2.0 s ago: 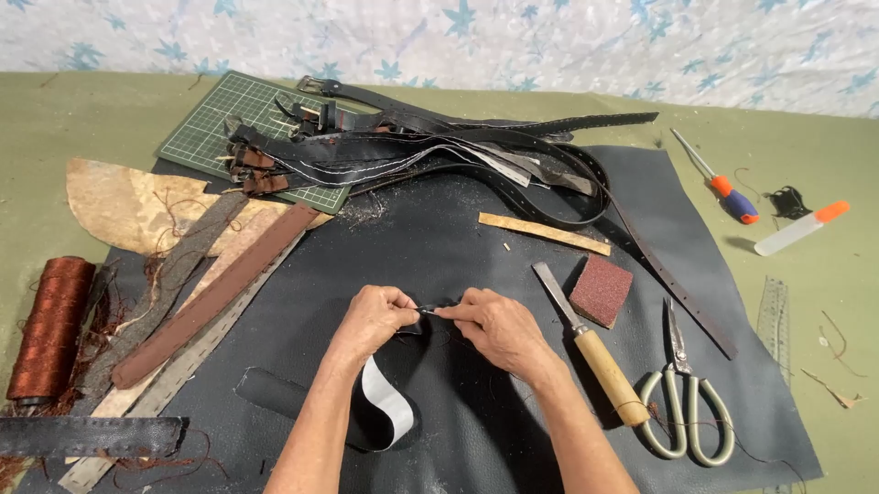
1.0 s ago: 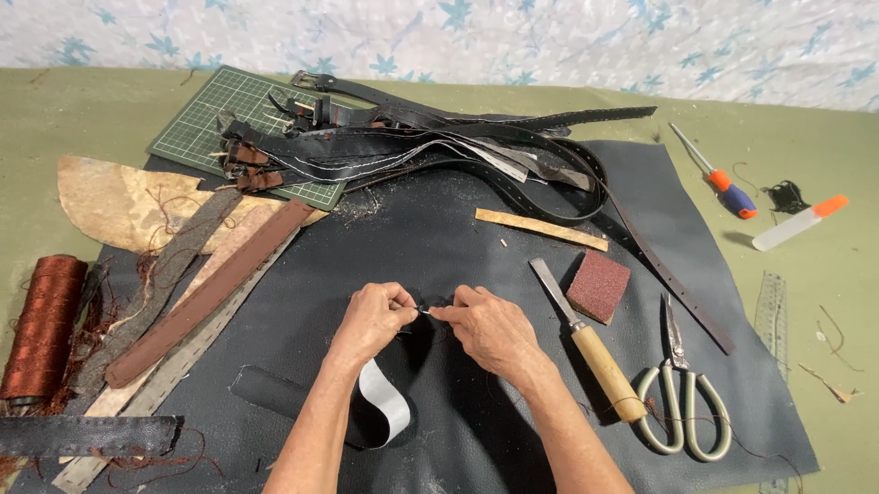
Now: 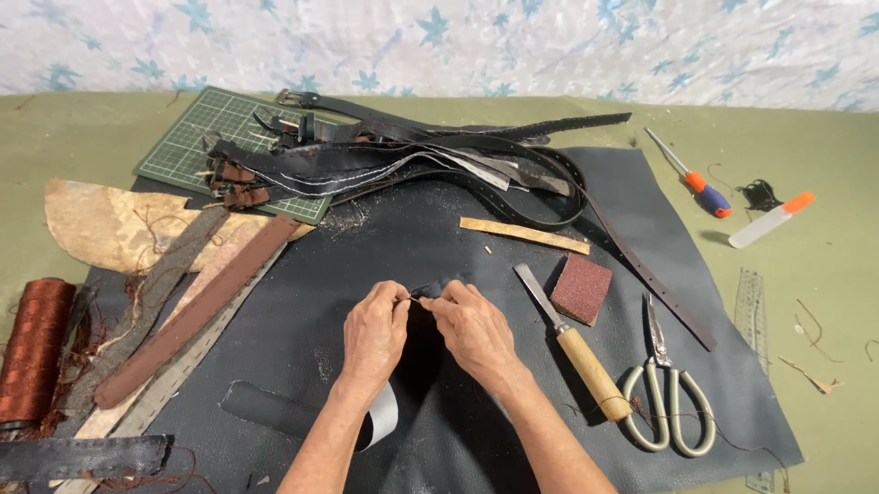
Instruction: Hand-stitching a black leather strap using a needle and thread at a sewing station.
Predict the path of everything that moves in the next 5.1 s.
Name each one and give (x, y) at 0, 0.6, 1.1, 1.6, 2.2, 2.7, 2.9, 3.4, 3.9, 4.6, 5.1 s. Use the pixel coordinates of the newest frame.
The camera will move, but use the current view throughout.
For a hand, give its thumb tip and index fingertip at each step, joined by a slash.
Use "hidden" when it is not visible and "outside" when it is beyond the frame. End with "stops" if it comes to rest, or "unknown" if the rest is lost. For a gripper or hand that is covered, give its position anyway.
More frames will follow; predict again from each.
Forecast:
black leather strap with white backing: (382, 401) (382, 401) (383, 397) (383, 394) (386, 381) (425, 389) (422, 389) (420, 387) (422, 394) (440, 398) (440, 401)
wooden-handled stitching awl: (423, 302) (415, 303) (415, 301) (433, 290) (451, 275) (480, 285) (480, 287) (474, 292) (468, 291) (456, 301) (453, 304)
length of brown stitching thread: hidden (459, 284) (459, 284) (423, 272) (446, 249) (388, 302) (351, 314) (382, 278) (412, 280) (427, 281) (419, 279)
left hand: (402, 305)/(406, 301) (397, 303)/(401, 300) (397, 300)/(398, 296) (410, 290)/(408, 292) (420, 309)/(419, 260) (327, 337)/(329, 347) (246, 352)/(255, 358) (136, 294)/(147, 300) outside (426, 289)/(415, 292) (411, 280)/(406, 276)
right hand: (439, 314)/(428, 314) (434, 325)/(417, 308) (426, 322)/(409, 300) (437, 307)/(426, 287) (451, 295)/(443, 270) (473, 295)/(464, 269) (473, 297)/(463, 271) (469, 300)/(458, 276) (465, 304)/(455, 279) (452, 315)/(441, 288) (449, 319)/(437, 294)

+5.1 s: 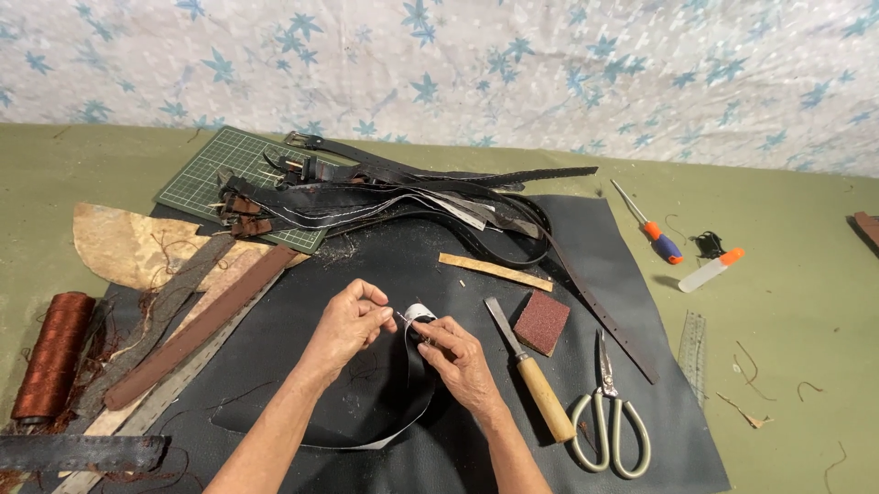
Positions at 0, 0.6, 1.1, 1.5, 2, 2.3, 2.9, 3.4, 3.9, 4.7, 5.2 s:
black leather strap with white backing: (407, 419) (407, 419) (408, 421) (406, 423) (405, 423) (406, 424) (404, 424) (403, 425) (400, 424) (385, 422) (390, 425)
wooden-handled stitching awl: (423, 333) (423, 335) (431, 336) (430, 338) (433, 341) (435, 342) (434, 341) (432, 338) (430, 338) (437, 338) (475, 327)
length of brown stitching thread: (394, 310) (398, 315) (407, 325) (405, 327) hidden hidden hidden hidden hidden (407, 316) (421, 313)
left hand: (389, 310)/(384, 307) (386, 314)/(392, 315) (384, 328)/(402, 333) (393, 335)/(403, 331) (426, 350)/(407, 337) (428, 348)/(410, 341) (421, 345)/(413, 341) (417, 344)/(411, 334) (406, 333)/(405, 332) (392, 316)/(394, 319) (401, 327)/(404, 330)
right hand: (420, 346)/(410, 324) (420, 345)/(411, 330) (425, 342)/(415, 327) (422, 344)/(412, 330) (422, 344)/(413, 329) (430, 347)/(412, 326) (426, 343)/(419, 332) (427, 344)/(415, 325) (425, 344)/(414, 322) (431, 340)/(418, 322) (475, 329)/(474, 326)

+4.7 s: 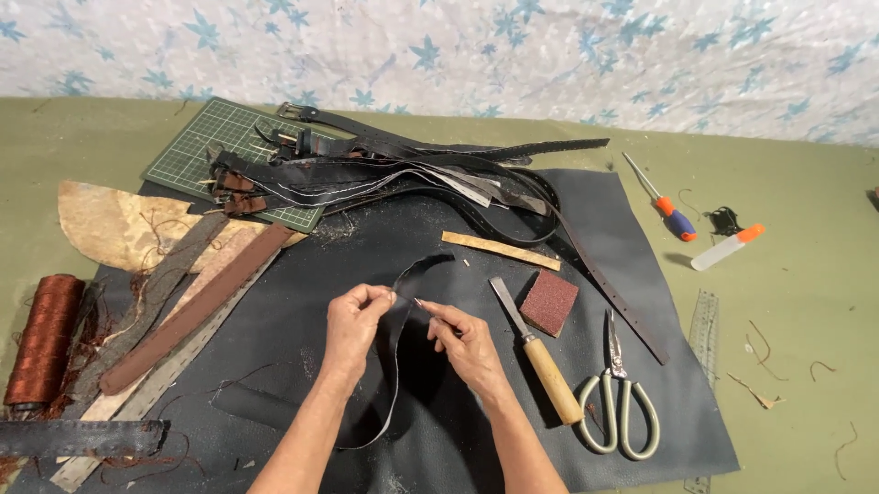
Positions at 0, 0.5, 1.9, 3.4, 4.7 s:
black leather strap with white backing: (387, 405) (393, 409) (377, 408) (347, 384) (355, 413)
wooden-handled stitching awl: (439, 320) (479, 308) (507, 359) stops
length of brown stitching thread: (408, 298) (423, 294) (498, 334) (479, 334) (420, 378)
left hand: (392, 298)/(395, 301) (402, 309)/(405, 312) (421, 341)/(410, 326) unknown
right hand: (434, 322)/(420, 304) (479, 310)/(478, 307) (624, 282)/(613, 285) (553, 309)/(544, 320) (402, 355)/(404, 329)

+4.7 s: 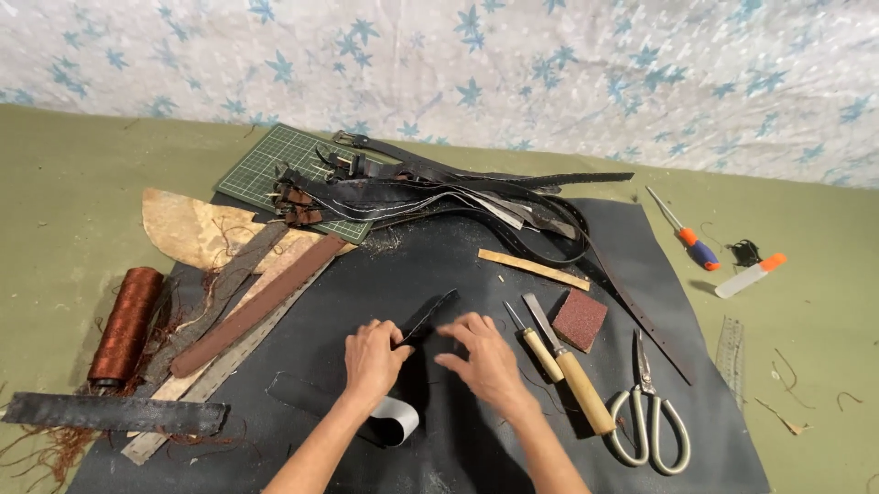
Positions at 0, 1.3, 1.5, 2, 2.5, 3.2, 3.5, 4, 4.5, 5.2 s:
black leather strap with white backing: (394, 412) (418, 384) (418, 383) (423, 396) (421, 393) (421, 395) (412, 386) (370, 327) (412, 339) (383, 356)
left hand: (410, 349)/(397, 348) (421, 311)/(424, 305) (425, 313)/(426, 307) (450, 332)/(452, 328) (458, 338)/(462, 337) (457, 336)/(453, 346) (443, 336)/(440, 344) (371, 310)/(364, 318) (461, 297)/(462, 267) (395, 300)/(396, 304)
right hand: (441, 359)/(444, 334) (432, 369)/(431, 371) (476, 330)/(503, 302) (497, 313)/(493, 302) (502, 310)/(503, 314) (509, 307)/(510, 311) (516, 305)/(517, 307) (553, 301)/(553, 305) (543, 301)/(542, 304) (475, 339)/(475, 320)

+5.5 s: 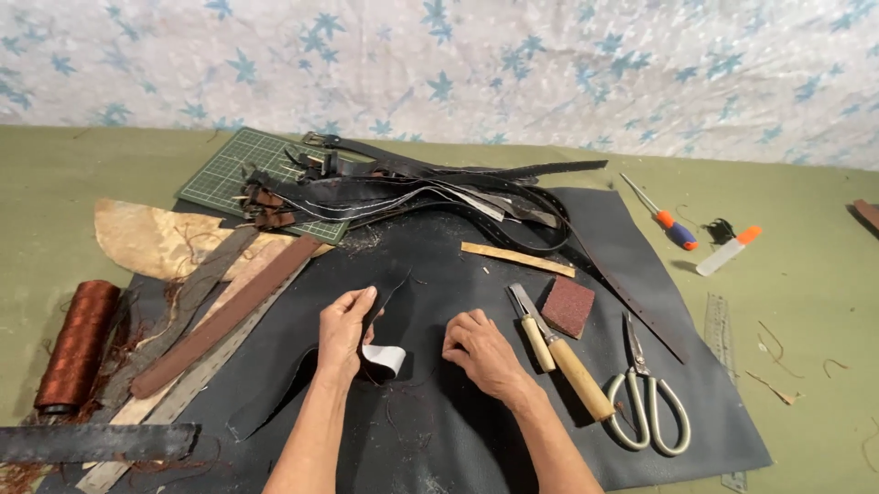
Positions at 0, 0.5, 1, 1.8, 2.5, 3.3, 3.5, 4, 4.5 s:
black leather strap with white backing: (374, 358) (383, 370) (386, 371) (384, 371) (383, 373) (368, 346) (368, 348) (393, 378) (395, 378)
wooden-handled stitching awl: (534, 338) (530, 321) (525, 296) (510, 307) (484, 316) (506, 326) (558, 313) (487, 316) (490, 317)
length of brown stitching thread: (391, 401) (391, 401) (391, 401) (423, 358) (451, 319) (417, 314) (439, 302) (449, 333) (457, 332)
left hand: (376, 291)/(377, 294) (444, 329)/(442, 314) (436, 334)/(442, 305) (467, 340)/(461, 328) (447, 320)/(451, 313) (343, 280)/(342, 277) (357, 279)/(355, 277) (448, 338)/(456, 332) (445, 344)/(449, 340)
right hand: (442, 355)/(451, 355) (523, 330)/(534, 306) (516, 311)/(516, 291) (479, 318)/(485, 315) (445, 328)/(457, 326) (477, 326)/(482, 327) (533, 305)/(536, 305) (467, 323)/(466, 298) (466, 336)/(467, 324)

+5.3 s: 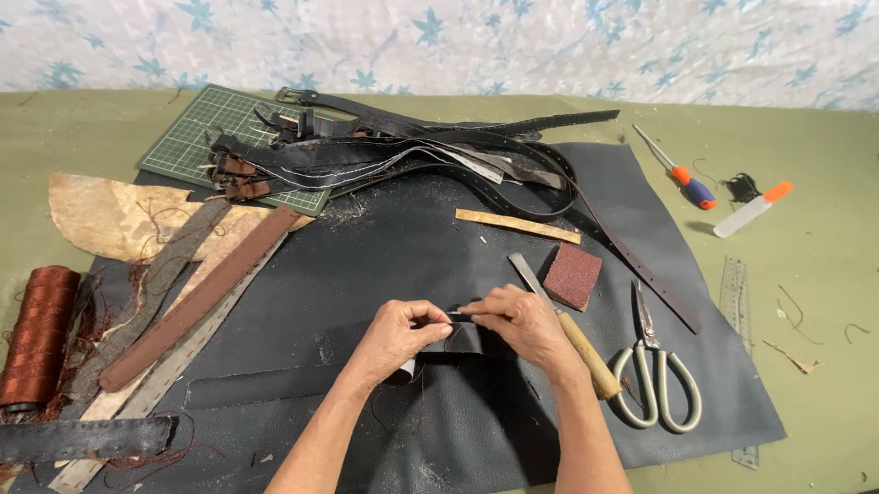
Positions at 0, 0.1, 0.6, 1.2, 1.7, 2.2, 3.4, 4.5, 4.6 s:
black leather strap with white backing: (396, 370) (395, 368) (391, 371) (390, 377) (391, 383) (389, 381) (389, 389) stops
wooden-handled stitching awl: (477, 316) (474, 319) (472, 323) (474, 329) (471, 341) stops
length of brown stitching thread: (446, 357) (416, 384) stops
left hand: (449, 330)/(453, 326) (447, 331)/(450, 326) (449, 332)/(451, 323) (451, 338)/(453, 332) (455, 350)/(454, 344) (451, 345)/(450, 341) (455, 349)/(454, 352) stops
right hand: (473, 318)/(463, 313) (474, 324)/(461, 318) (472, 332)/(461, 327) (472, 336)/(463, 336) (472, 345)/(461, 347) (473, 345)/(454, 318) (484, 352)/(465, 347) stops

